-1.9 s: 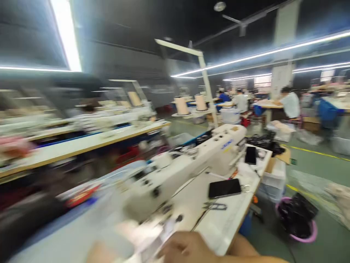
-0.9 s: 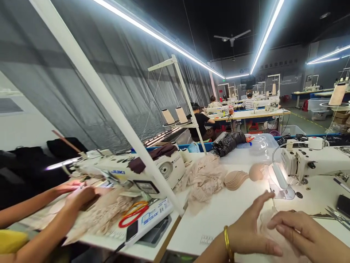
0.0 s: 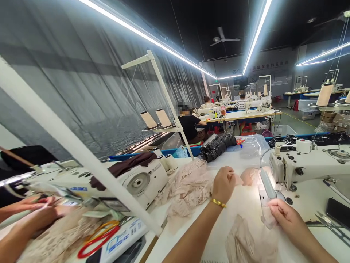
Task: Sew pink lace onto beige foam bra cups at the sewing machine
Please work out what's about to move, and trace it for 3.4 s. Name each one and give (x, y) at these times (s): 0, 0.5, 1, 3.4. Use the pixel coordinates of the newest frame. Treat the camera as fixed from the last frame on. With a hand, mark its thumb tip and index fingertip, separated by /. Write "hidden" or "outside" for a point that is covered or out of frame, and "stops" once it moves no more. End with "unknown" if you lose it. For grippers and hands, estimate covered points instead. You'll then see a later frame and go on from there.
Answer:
pink lace piece: (252, 237) (262, 251) (261, 227) (271, 212)
beige foam bra cup: (235, 180) (258, 226) (259, 209) (276, 206)
left hand: (235, 177)/(236, 176) (247, 213)/(246, 211) (254, 211)/(252, 208) unknown
right hand: (270, 204)/(268, 213) (274, 210)/(270, 208) (277, 218)/(270, 209) (289, 213)/(277, 210)

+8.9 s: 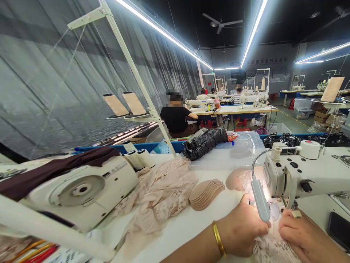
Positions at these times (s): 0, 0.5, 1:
pink lace piece: (272, 245) (272, 235) (272, 235)
right hand: (284, 232)/(287, 247) (289, 219)/(279, 214) (290, 222)/(278, 210)

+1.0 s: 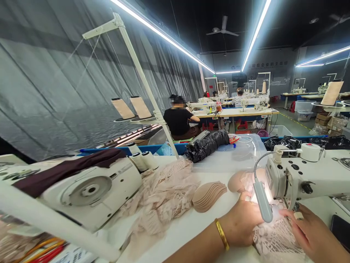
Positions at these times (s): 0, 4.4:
pink lace piece: (275, 237) (275, 222)
left hand: (260, 232)/(262, 229) (268, 237)/(260, 235)
right hand: (292, 224)/(280, 212) (287, 239)/(279, 241)

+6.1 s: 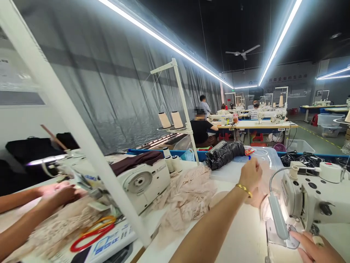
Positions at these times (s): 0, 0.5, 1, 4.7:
pink lace piece: (262, 205) (273, 258) (289, 258) (184, 192)
beige foam bra cup: hidden (270, 259) (288, 256) hidden
left hand: (257, 167)/(257, 167) (264, 252)/(264, 256) (285, 246)/(284, 242) outside

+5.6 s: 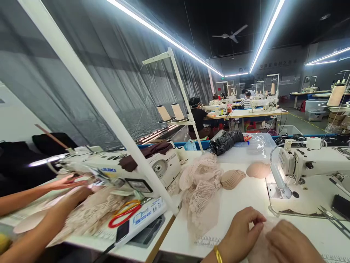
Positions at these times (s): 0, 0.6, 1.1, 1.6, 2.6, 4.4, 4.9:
pink lace piece: (262, 245) (264, 238) (254, 223) (254, 225) (233, 218) (233, 218) (256, 192)
beige foam bra cup: hidden hidden hidden (237, 178) (258, 213) (256, 213) (264, 210)
left hand: (261, 226)/(265, 224) (258, 217)/(251, 220) (237, 181)/(238, 175) (230, 171)/(233, 171) (260, 218)/(254, 204) (257, 221)/(248, 206) (261, 219)/(254, 210)
right hand: (267, 247)/(260, 242) (277, 235)/(272, 227) (269, 204)/(272, 210) (271, 199)/(269, 203) (270, 202)/(274, 200) unknown

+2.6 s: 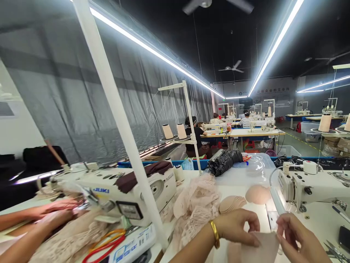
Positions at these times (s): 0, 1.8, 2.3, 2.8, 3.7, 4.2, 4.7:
pink lace piece: (238, 252) (238, 252) (258, 222) (259, 216) (255, 225) (255, 224) (262, 219)
beige foam bra cup: (261, 248) (259, 248) (268, 246) (274, 235) (281, 239) (280, 239) (283, 232)
left hand: (264, 255)/(257, 237) (260, 258)/(250, 239) (265, 259)/(256, 246) (272, 244)/(265, 240) (277, 241)/(274, 243) (282, 242)/(280, 243) (283, 231)/(278, 231)

